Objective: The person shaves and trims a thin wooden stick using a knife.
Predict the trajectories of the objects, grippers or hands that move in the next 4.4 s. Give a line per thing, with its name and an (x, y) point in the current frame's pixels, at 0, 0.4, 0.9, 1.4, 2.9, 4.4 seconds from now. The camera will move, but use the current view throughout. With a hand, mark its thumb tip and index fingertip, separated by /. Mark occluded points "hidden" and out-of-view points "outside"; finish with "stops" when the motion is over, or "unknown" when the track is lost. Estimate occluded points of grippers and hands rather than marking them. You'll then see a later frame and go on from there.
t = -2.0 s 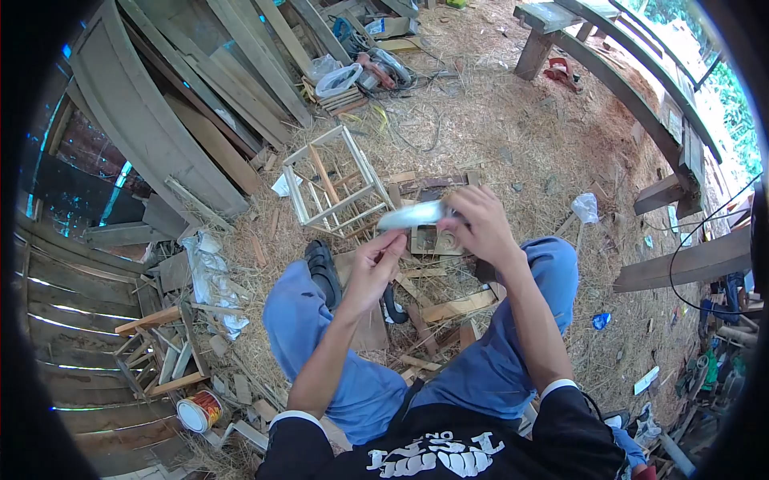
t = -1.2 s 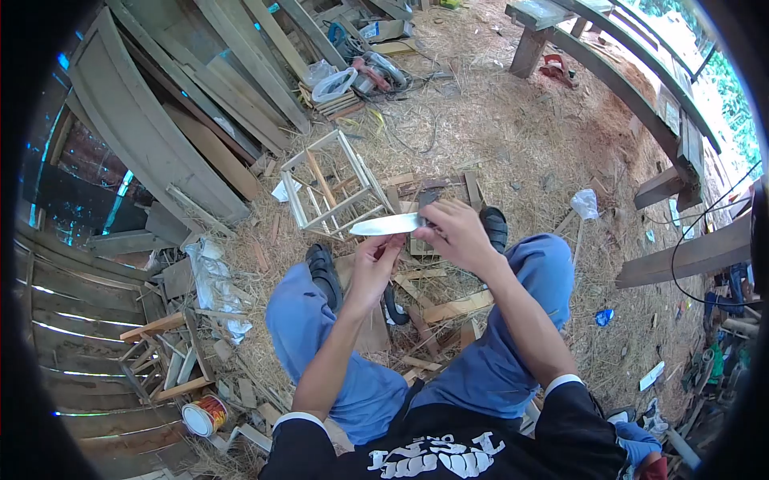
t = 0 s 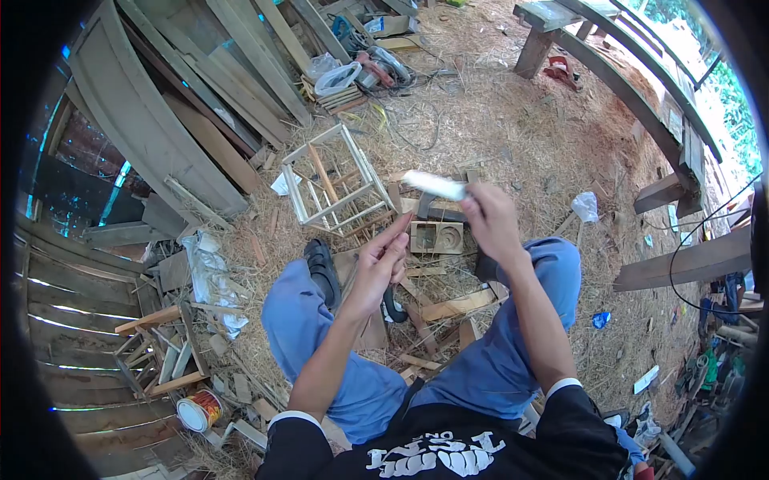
knife with steel blade: (446, 188) (409, 226) (430, 214) (441, 195) (477, 163) (426, 202)
thin wooden stick: (415, 210) (410, 211) (407, 213) (405, 215) (442, 221) (398, 228)
left hand: (405, 238)/(410, 216) (405, 237)/(415, 228) (411, 243)/(423, 238) (393, 243)/(401, 220) (423, 252)/(428, 230) (374, 212)/(384, 208)
right hand: (459, 201)/(468, 195) (426, 238)/(433, 215) (449, 222)/(458, 204) (456, 210)/(466, 197) (461, 194)/(462, 202) (417, 237)/(415, 241)

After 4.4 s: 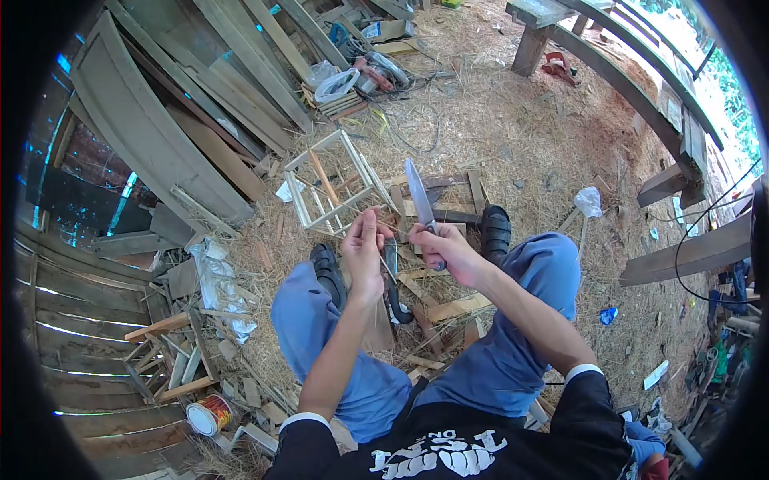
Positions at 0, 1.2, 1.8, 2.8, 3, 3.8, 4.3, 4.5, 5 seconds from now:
knife with steel blade: (421, 202) (400, 222) (405, 228) (390, 239) (393, 241) (389, 249) (399, 249) (402, 242) (414, 220)
thin wooden stick: (394, 228) (389, 239) (414, 214) (404, 208) (407, 207) (408, 213) (415, 211) (413, 206) (405, 230)
left hand: (370, 213)/(381, 209) (399, 228)/(404, 216) (401, 237)/(408, 242) (392, 240)/(395, 218) (390, 241)/(399, 220) (392, 244)/(398, 224) (395, 243)/(405, 223) (394, 243)/(404, 221) (394, 251)/(406, 229)
right hand: (413, 236)/(412, 240) (416, 233)/(422, 222) (424, 242)/(427, 216) (409, 249)/(410, 225) (410, 249)/(411, 223) (406, 262)/(409, 235) (417, 258)/(419, 229) (420, 253)/(422, 222) (430, 232)/(440, 213)

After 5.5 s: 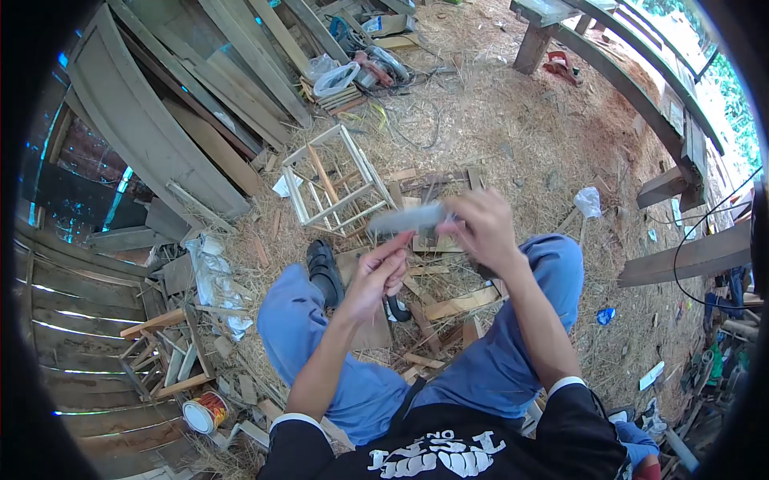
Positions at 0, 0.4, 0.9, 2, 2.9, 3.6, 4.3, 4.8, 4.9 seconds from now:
knife with steel blade: (421, 216) (452, 183) (452, 187) (425, 211) (446, 185) (459, 164) (446, 181) (460, 156) (449, 164)
left hand: (400, 254)/(411, 231) (400, 253)/(412, 242) (403, 245)/(417, 246) (405, 240)/(419, 239) (402, 247)/(415, 246) (397, 248)/(409, 248) (400, 245)/(410, 244) stops
right hand: (442, 223)/(450, 207) (465, 199)/(478, 182) (463, 203)/(477, 182) (441, 224)/(452, 200) (458, 201)/(471, 186) (468, 181)/(480, 174) (460, 194)/(470, 185) (471, 178)/(478, 172) (461, 188)/(471, 185)

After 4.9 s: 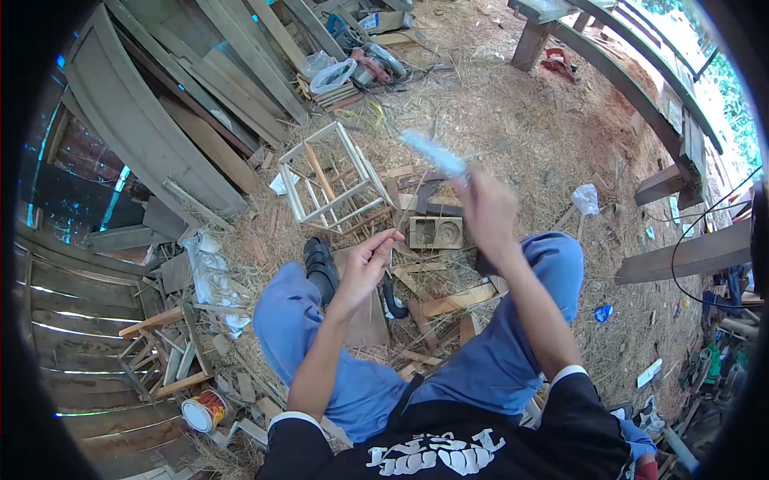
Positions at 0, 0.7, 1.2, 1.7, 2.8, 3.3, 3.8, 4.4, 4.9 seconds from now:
knife with steel blade: (445, 161) (433, 180) (437, 190) (484, 152) (395, 243) (400, 247) (464, 170) (393, 249) (405, 241)
thin wooden stick: (405, 217) (413, 220) (421, 216) (429, 219) (418, 207) (422, 209) (431, 227) (417, 205) (418, 207)
left hand: (392, 240)/(403, 239) (402, 240)/(410, 233) (411, 237)/(419, 221) (409, 243)/(419, 233) (399, 245)/(404, 223) (403, 249)/(411, 225) (409, 260)/(421, 242) (393, 247)/(404, 229) (396, 251)/(405, 227)
right hand: (457, 185)/(468, 182) (437, 205)/(450, 200) (431, 209)/(429, 204) (466, 178)/(464, 184) (414, 251)/(420, 230) (422, 257)/(426, 229) (480, 184)/(487, 175) (413, 257)/(419, 232) (425, 253)/(433, 223)

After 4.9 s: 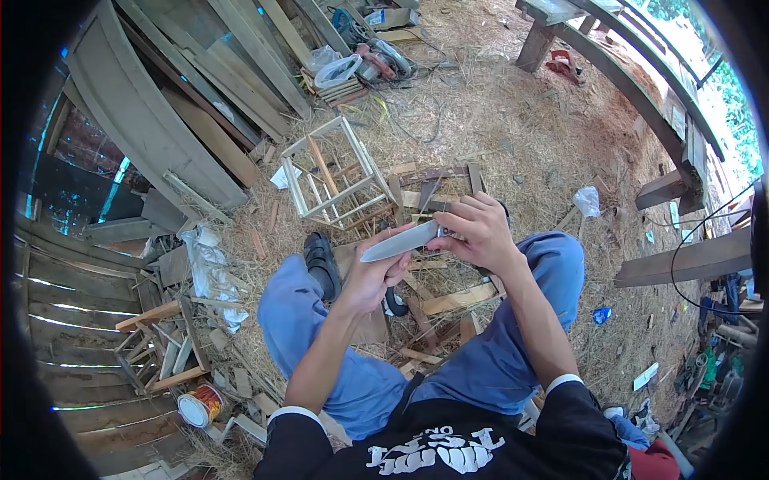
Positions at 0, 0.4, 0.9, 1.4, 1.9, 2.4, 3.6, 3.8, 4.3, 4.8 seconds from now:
knife with steel blade: (412, 238) (427, 212) (465, 176) (455, 183) (423, 210) (437, 196) (454, 167) (411, 219) (411, 225) (422, 221)
thin wooden stick: (425, 204) (414, 216) (423, 220) (424, 217) (413, 219) (419, 209) (421, 209) (415, 203) (421, 203) (427, 202)
left hand: (402, 247)/(412, 224) (398, 244)/(409, 225) (405, 250)/(417, 233) (415, 239)/(423, 229) (408, 230)/(417, 214) (409, 228)/(420, 217) (410, 237)/(421, 228) (406, 235)/(415, 217) (407, 239)/(415, 213) (413, 235)/(420, 212)
right hand: (432, 250)/(441, 221) (450, 214)/(463, 193) (474, 191)/(487, 177) (467, 199)/(482, 182) (438, 225)/(450, 201) (450, 215)/(464, 194) (464, 191)/(478, 183) (428, 232)/(440, 213) (429, 244)/(440, 217) (437, 237)/(454, 213)

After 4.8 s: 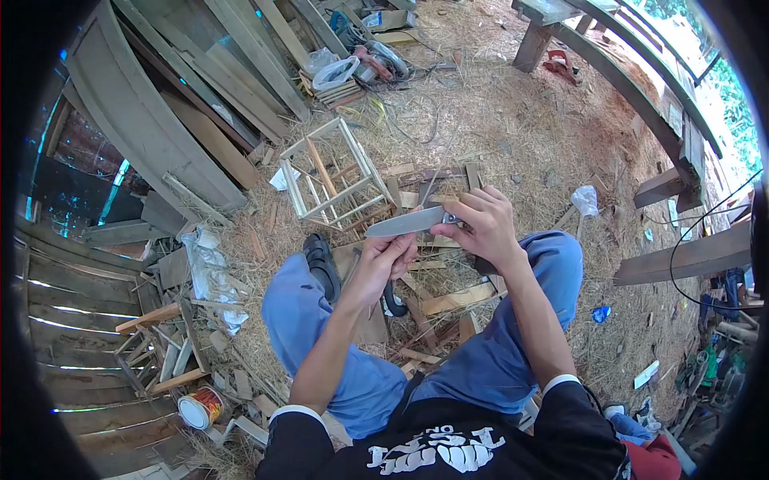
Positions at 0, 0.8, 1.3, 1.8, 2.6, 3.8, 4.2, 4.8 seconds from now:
knife with steel blade: (419, 220) (404, 221) (408, 232) (479, 161) (454, 169) (408, 229) (418, 225) (482, 156)
thin wooden stick: (424, 200) (415, 198) (425, 197) (434, 213) (426, 202) (424, 197) (432, 199) (451, 245)
left hand: (410, 233)/(417, 210) (401, 230)/(406, 210) (405, 238)/(412, 214) (413, 246)/(426, 228) (410, 233)/(417, 215) (405, 237)/(412, 216) (410, 244)/(420, 243) (430, 269)/(443, 251)
right hand: (435, 235)/(450, 211) (424, 232)/(428, 212) (427, 238)/(432, 215) (487, 178)/(498, 167) (466, 188)/(477, 180) (424, 240)/(434, 223) (437, 236)/(448, 216) (495, 171)/(500, 170)

